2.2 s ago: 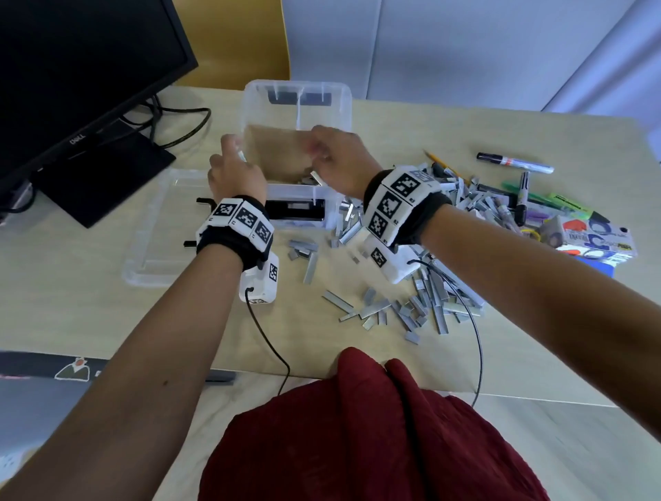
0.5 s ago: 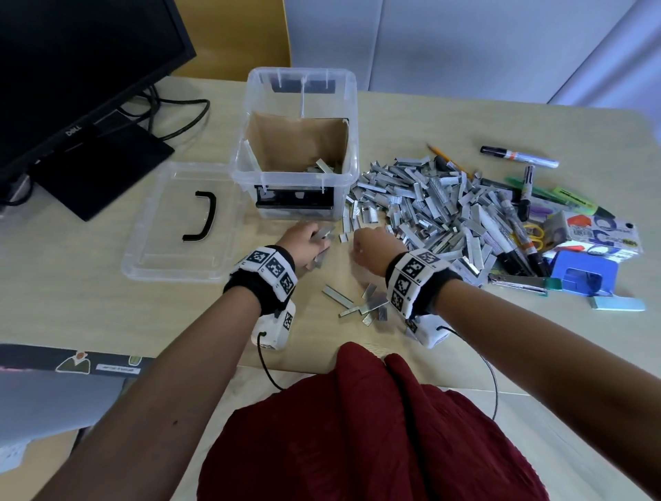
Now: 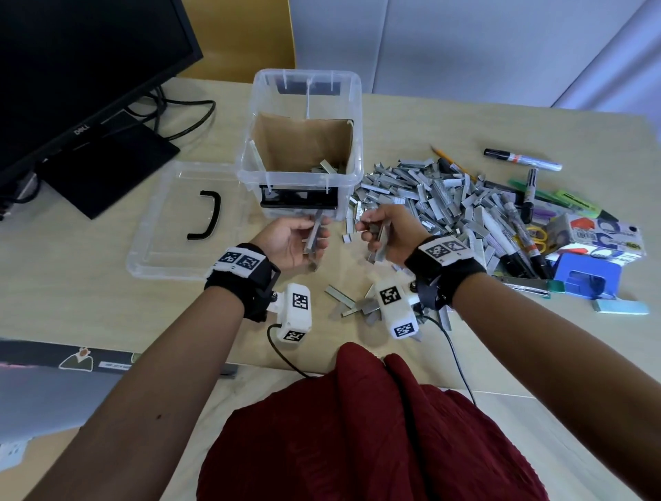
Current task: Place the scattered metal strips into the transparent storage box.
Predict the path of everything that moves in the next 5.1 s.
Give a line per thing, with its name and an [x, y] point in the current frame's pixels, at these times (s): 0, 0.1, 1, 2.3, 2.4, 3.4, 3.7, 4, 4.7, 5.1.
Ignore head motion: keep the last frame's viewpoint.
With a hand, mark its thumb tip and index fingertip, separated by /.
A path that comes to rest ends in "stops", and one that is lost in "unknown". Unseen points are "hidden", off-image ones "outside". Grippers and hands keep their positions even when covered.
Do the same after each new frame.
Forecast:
second bunch of metal strips: [380, 239] [379, 238] hidden [308, 151] [305, 166] hidden hidden hidden hidden hidden
third bunch of metal strips: hidden hidden hidden hidden hidden hidden [311, 273] [311, 251] [344, 286] [326, 264]
fourth bunch of metal strips: hidden hidden hidden hidden hidden [336, 284] [372, 242] [405, 236] [417, 235] [411, 245]
left hand: [313, 222]/[329, 222] [309, 215]/[318, 225] [333, 245]/[321, 252] [246, 164]/[254, 142] [246, 163]/[256, 142] [291, 281]/[288, 274] [313, 271]/[311, 274] [315, 230]/[321, 245] [349, 275]/[349, 285] [348, 248]/[335, 264]
right hand: [369, 221]/[367, 219] [367, 217]/[364, 220] [346, 235]/[355, 238] [317, 132]/[315, 132] [312, 129]/[312, 138] [342, 301]/[343, 290] [371, 232]/[369, 237] [386, 224]/[393, 229] [414, 221]/[412, 225] [376, 285]/[367, 274]

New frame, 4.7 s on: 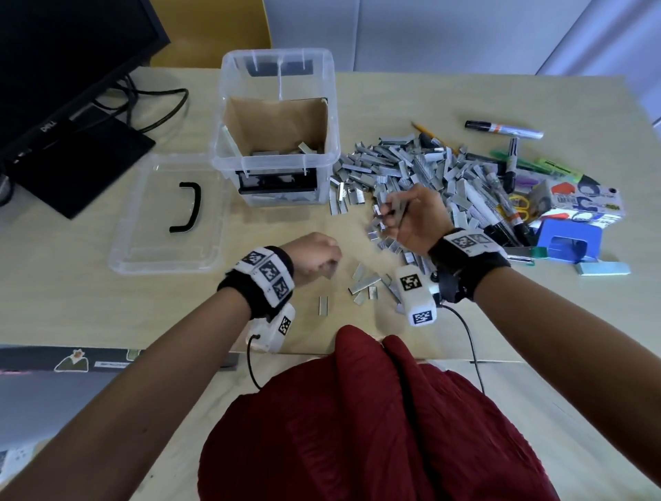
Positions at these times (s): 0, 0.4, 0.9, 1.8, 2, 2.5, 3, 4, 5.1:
third bunch of metal strips: [330, 268] [310, 246] [314, 247] [320, 249] [324, 244] [332, 233] [342, 222] hidden hidden
fourth bunch of metal strips: [399, 211] [394, 221] [388, 233] [366, 268] [367, 250] [416, 202] [442, 233] [457, 239] hidden
left hand: [335, 256]/[335, 266] [332, 229]/[319, 245] [335, 303]/[310, 294] [349, 231]/[332, 239] [360, 259]/[337, 260] [359, 274]/[343, 277] [356, 188]/[357, 220] [394, 257]/[389, 269] [403, 281]/[400, 262]
right hand: [395, 197]/[393, 201] [362, 264]/[352, 253] [371, 225]/[379, 231] [366, 283]/[366, 264] [365, 268]/[373, 251] [425, 188]/[407, 204] [425, 212]/[438, 224] [447, 221]/[458, 234] [423, 275]/[424, 279]

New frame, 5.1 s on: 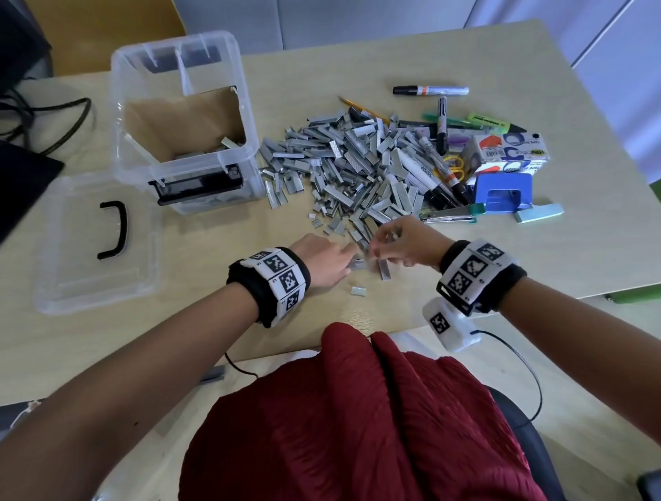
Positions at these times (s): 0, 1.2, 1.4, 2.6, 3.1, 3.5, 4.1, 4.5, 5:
fourth bunch of metal strips: hidden [337, 174] [298, 143] hidden hidden hidden hidden hidden hidden
fifth bunch of metal strips: hidden hidden hidden hidden hidden [339, 210] [347, 217] [352, 221] [358, 227]
sixth bunch of metal strips: hidden hidden hidden hidden hidden hidden hidden [379, 206] [388, 183]
right hand: [370, 253]/[371, 257] [321, 163]/[316, 166] [278, 133]/[274, 137] [347, 186]/[344, 192] [365, 227]/[378, 218] [364, 203]/[369, 206] [375, 219]/[374, 207] [376, 187]/[381, 193] [375, 178]/[387, 177]

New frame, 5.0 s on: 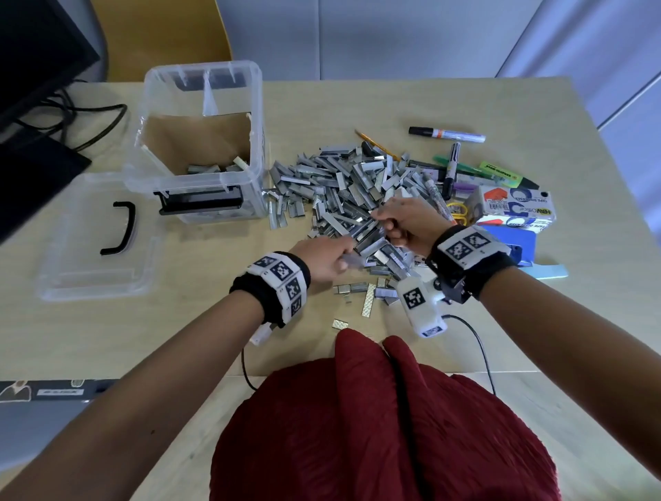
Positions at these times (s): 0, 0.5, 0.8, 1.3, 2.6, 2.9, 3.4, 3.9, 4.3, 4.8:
fifth bunch of metal strips: [351, 259] [351, 274] [350, 283] hidden hidden hidden hidden hidden hidden hidden
sixth bunch of metal strips: [384, 222] [385, 219] [389, 205] hidden [274, 158] [205, 136] [186, 167] hidden hidden hidden
left hand: [348, 260]/[348, 256] [345, 236]/[333, 251] [358, 290]/[348, 271] [331, 250]/[323, 264] [159, 100]/[162, 102] [124, 143]/[127, 134] [126, 142]/[150, 162] [257, 131]/[270, 138] [326, 227]/[332, 216] [321, 240]/[324, 215]
right hand: [372, 215]/[383, 216] [364, 232]/[366, 237] [372, 190]/[379, 200] [336, 228]/[347, 214] [269, 141]/[258, 151] [211, 133]/[197, 130] [185, 133]/[184, 138] [335, 159]/[326, 169] [365, 229]/[345, 225] [350, 230]/[344, 219]

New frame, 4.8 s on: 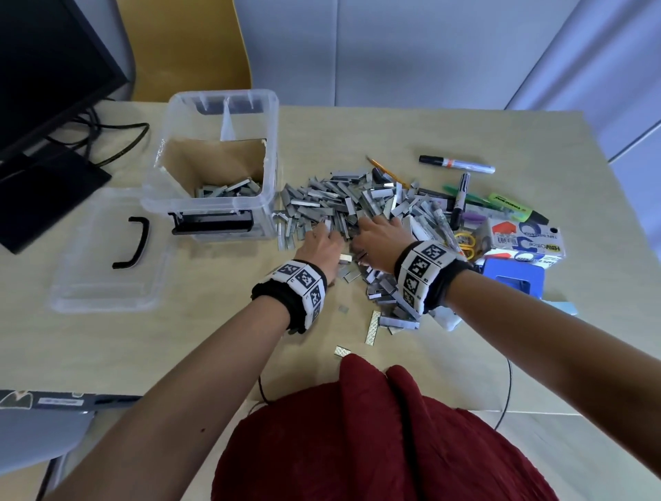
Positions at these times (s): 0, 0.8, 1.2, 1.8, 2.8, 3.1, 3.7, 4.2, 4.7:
seventh bunch of metal strips: hidden [294, 233] [292, 244] hidden [244, 182] hidden hidden hidden hidden
eighth bunch of metal strips: hidden hidden hidden [380, 235] [350, 222] [326, 204] [226, 169] hidden hidden
left hand: [327, 263]/[332, 238] [300, 212]/[304, 220] [304, 222]/[309, 223] [317, 257]/[312, 254] [226, 154]/[231, 164] [228, 145]/[247, 151] [142, 164]/[152, 147] [154, 161]/[157, 133] [312, 248]/[314, 257]
right hand: [357, 255]/[351, 244] [348, 234]/[359, 236] [340, 253]/[341, 249] [374, 221]/[363, 229] [335, 201]/[343, 216] [313, 175]/[308, 192] [215, 144]/[218, 159] [250, 153]/[237, 156] [347, 265]/[342, 260]

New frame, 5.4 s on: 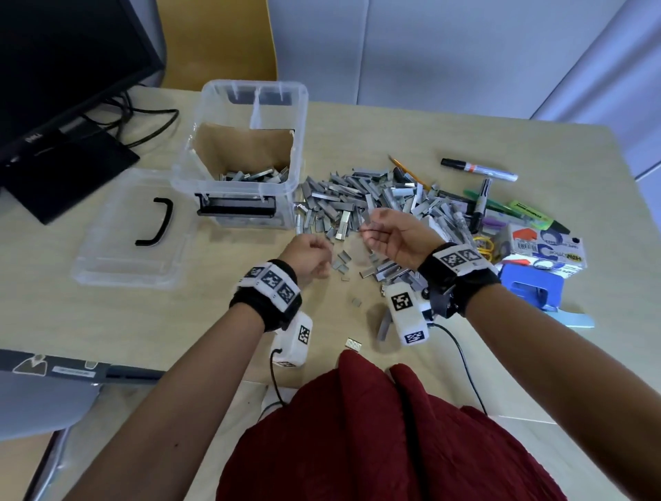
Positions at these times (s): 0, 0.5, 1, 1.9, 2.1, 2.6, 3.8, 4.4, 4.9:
bunch of short metal strips: hidden hidden hidden [331, 229] [323, 237] [319, 266] [279, 269] [288, 264] [291, 266]
left hand: [331, 256]/[334, 254] [319, 247]/[327, 253] [342, 255]/[336, 257] [326, 218]/[336, 223] [321, 221]/[331, 230] [323, 244]/[337, 256] [280, 254]/[285, 259] [283, 247]/[293, 253] [288, 249]/[300, 255]
right hand: [370, 215]/[369, 215] [342, 256]/[346, 249] [375, 217]/[385, 221] [388, 217]/[389, 219] [372, 227]/[375, 229] [324, 244]/[316, 244] [311, 246]/[308, 237] [292, 245]/[290, 244] [332, 233]/[325, 234]

